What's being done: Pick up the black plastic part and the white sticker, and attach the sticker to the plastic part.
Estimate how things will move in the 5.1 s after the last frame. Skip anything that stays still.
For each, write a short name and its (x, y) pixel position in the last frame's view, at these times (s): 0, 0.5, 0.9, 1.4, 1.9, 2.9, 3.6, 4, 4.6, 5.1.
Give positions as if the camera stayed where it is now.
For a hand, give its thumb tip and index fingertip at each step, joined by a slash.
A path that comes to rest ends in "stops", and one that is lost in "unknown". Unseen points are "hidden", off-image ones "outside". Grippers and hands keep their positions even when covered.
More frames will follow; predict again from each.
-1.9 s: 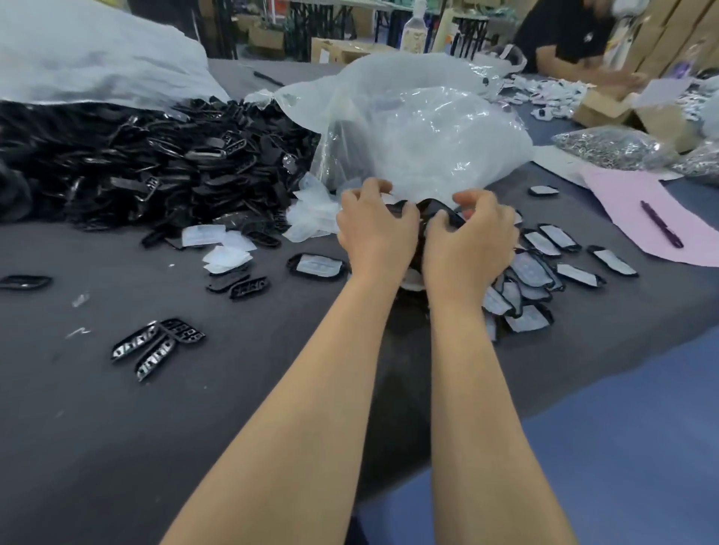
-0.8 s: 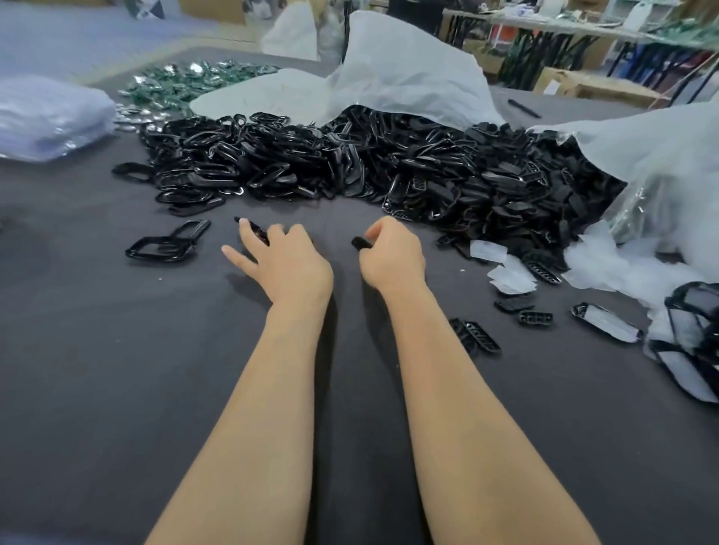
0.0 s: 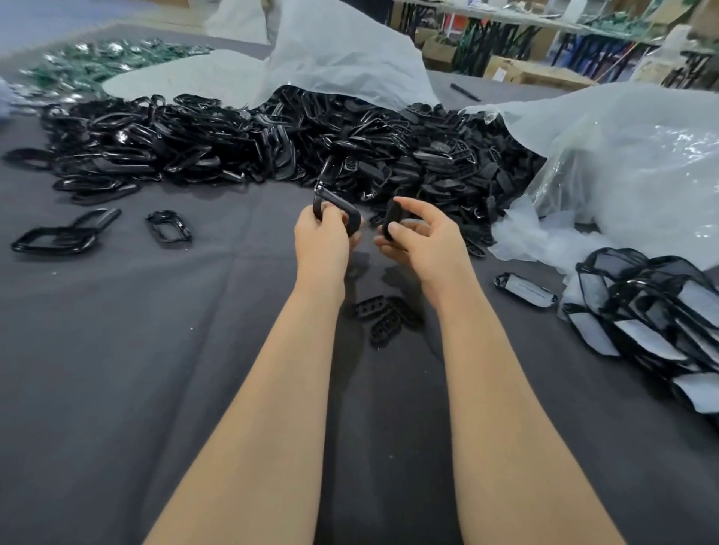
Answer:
glossy black plastic frame: (336, 209) (333, 200) (343, 203) (369, 207) (374, 206) (387, 202) (368, 204) (375, 206) (387, 210) (379, 209)
black plastic insert panel: (392, 220) (392, 225) (384, 214) (389, 213) (383, 207) (400, 195) (415, 196) (385, 209) (390, 212) (381, 209)
left hand: (329, 209)/(342, 210) (333, 202)/(345, 204) (336, 208)/(339, 190) (359, 205)/(364, 197) (354, 209)/(356, 207) (381, 215)/(380, 211) (339, 207)/(349, 206) (355, 205)/(364, 203) (368, 203)/(378, 203) (365, 207)/(363, 209)
right hand: (390, 226)/(391, 198) (396, 222)/(399, 211) (393, 214)/(382, 199) (404, 209)/(392, 229) (398, 204)/(398, 199) (398, 210)/(392, 207) (429, 199)/(432, 188) (403, 207)/(405, 206) (408, 206)/(410, 204) (394, 206)/(406, 200)

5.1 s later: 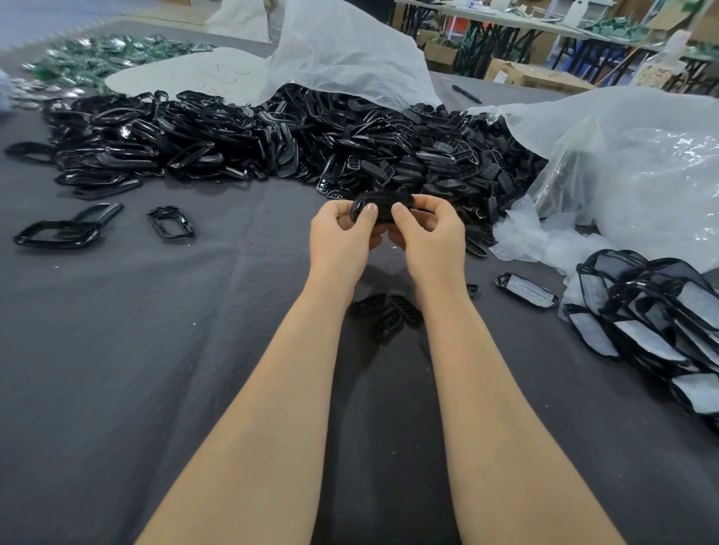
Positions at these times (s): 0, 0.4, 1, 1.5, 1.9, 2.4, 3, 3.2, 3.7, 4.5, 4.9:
glossy black plastic frame: (382, 207) (381, 209) (382, 221) (350, 200) (335, 191) (361, 204) stops
black plastic insert panel: (384, 207) (383, 209) (384, 221) (353, 200) (338, 190) (364, 203) stops
translucent white sticker: (442, 252) (442, 252) (442, 252) (442, 252) (442, 252) (428, 248) (421, 218) (418, 218) (419, 215) (423, 206) (432, 203)
small black ribbed piece: (407, 311) (407, 311) (407, 311) (407, 311) (387, 276) (383, 250) stops
left hand: (369, 205)/(366, 207) (367, 205)/(366, 205) (375, 217)/(376, 216) (335, 200)/(337, 198) (319, 196)/(324, 197) (347, 206)/(345, 197) stops
right hand: (397, 204)/(409, 198) (397, 204)/(407, 202) (402, 213)/(407, 216) (386, 271)/(408, 269) (379, 248)/(385, 240) (425, 245)/(432, 242) (420, 217)/(424, 198) (419, 211)/(420, 195) (426, 201)/(422, 194) (427, 212)/(438, 205) (434, 202)/(429, 197)

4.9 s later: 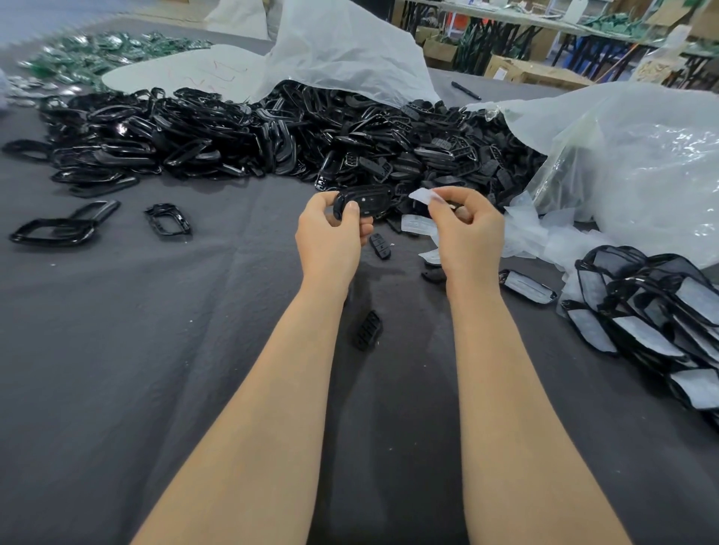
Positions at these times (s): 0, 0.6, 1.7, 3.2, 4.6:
glossy black plastic frame: (363, 202) (363, 202) (371, 199) (394, 205) (392, 207)
black plastic insert panel: (366, 201) (366, 201) (373, 202) (395, 206) (393, 207)
translucent white sticker: (426, 197) (425, 205) (387, 190) (398, 206) (395, 208)
left hand: (347, 204)/(345, 194) (348, 202)/(346, 191) (362, 199)/(361, 190) (375, 205)/(381, 191) (376, 210)/(382, 195)
right hand: (431, 198)/(426, 193) (415, 211)/(441, 197) (406, 196)/(408, 188) (414, 204)/(426, 195) (407, 218)/(411, 201)

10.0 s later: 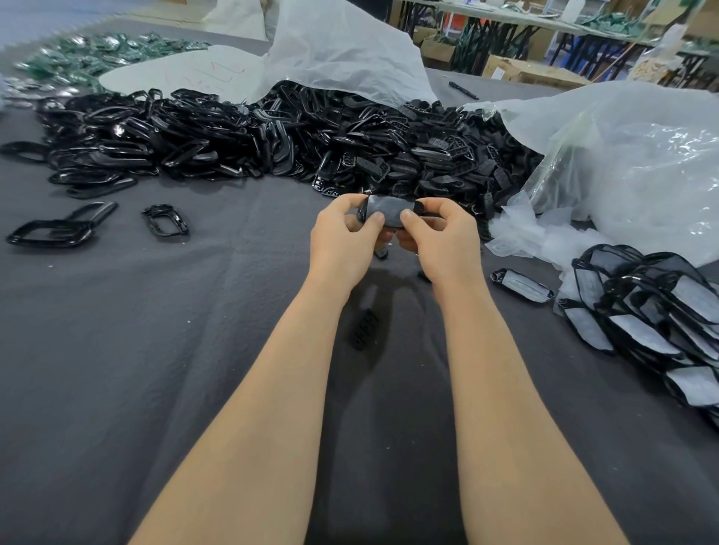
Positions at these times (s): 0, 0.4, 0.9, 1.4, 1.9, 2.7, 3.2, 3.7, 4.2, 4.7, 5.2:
glossy black plastic frame: (390, 210) (390, 207) (389, 207) (386, 209) (390, 210) (383, 212) (394, 227) (384, 209) stops
black plastic insert panel: (390, 210) (390, 207) (389, 207) (386, 209) (390, 210) (392, 220) (394, 227) (387, 209) stops
translucent white sticker: (390, 210) (390, 207) (389, 207) (386, 209) (391, 210) (394, 220) (396, 227) (388, 209) stops
left hand: (379, 216)/(378, 200) (370, 213)/(376, 196) (373, 213)/(377, 196) (371, 208)/(374, 198) (377, 210)/(381, 199) (376, 213)/(383, 213) (377, 216)/(389, 211) (372, 210)/(378, 198) (376, 209)/(378, 196) (371, 202)/(378, 196) (362, 204)/(378, 196)
right hand: (403, 213)/(410, 204) (400, 218)/(407, 201) (403, 216)/(406, 202) (398, 210)/(403, 202) (404, 208)/(406, 204) (384, 203)/(382, 206) (402, 208)/(402, 214) (438, 216)/(444, 200) (407, 198)/(402, 203) (398, 204)/(393, 205) (400, 207)/(395, 207)

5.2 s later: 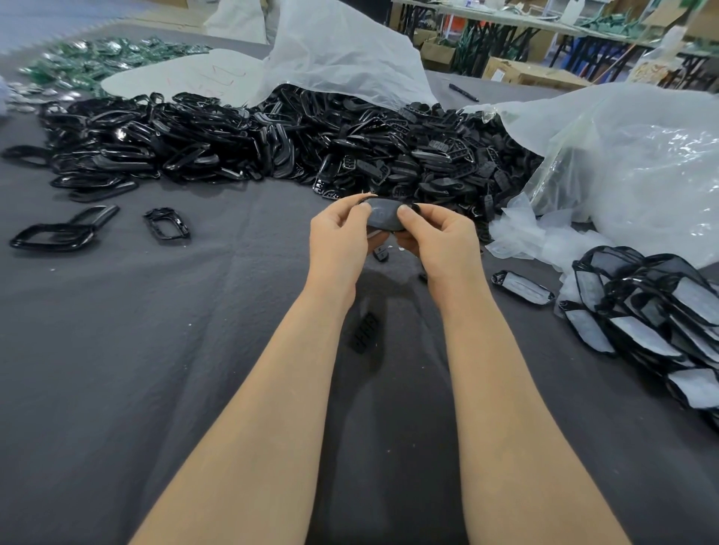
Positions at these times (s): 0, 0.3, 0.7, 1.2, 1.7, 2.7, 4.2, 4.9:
glossy black plastic frame: (386, 214) (387, 215) (385, 214) (388, 218) (391, 216) (389, 217) (361, 209) (381, 205)
black plastic insert panel: (386, 214) (387, 215) (385, 214) (388, 218) (391, 216) (389, 217) (361, 209) (381, 205)
translucent white sticker: (384, 214) (388, 215) (383, 214) (390, 218) (392, 216) (389, 217) (362, 206) (382, 202)
left hand: (362, 207)/(377, 198) (370, 203)/(378, 199) (362, 208)/(375, 200) (381, 216)/(386, 199) (380, 213)/(381, 198) (389, 216)/(381, 209) (369, 201)/(377, 196) (377, 202)/(387, 196)
right hand: (399, 209)/(394, 209) (400, 208)/(395, 210) (405, 206)/(405, 206) (412, 210)/(409, 211) (405, 219)/(412, 212) (408, 211)/(412, 198) (379, 206)/(377, 205) (402, 197)/(398, 198)

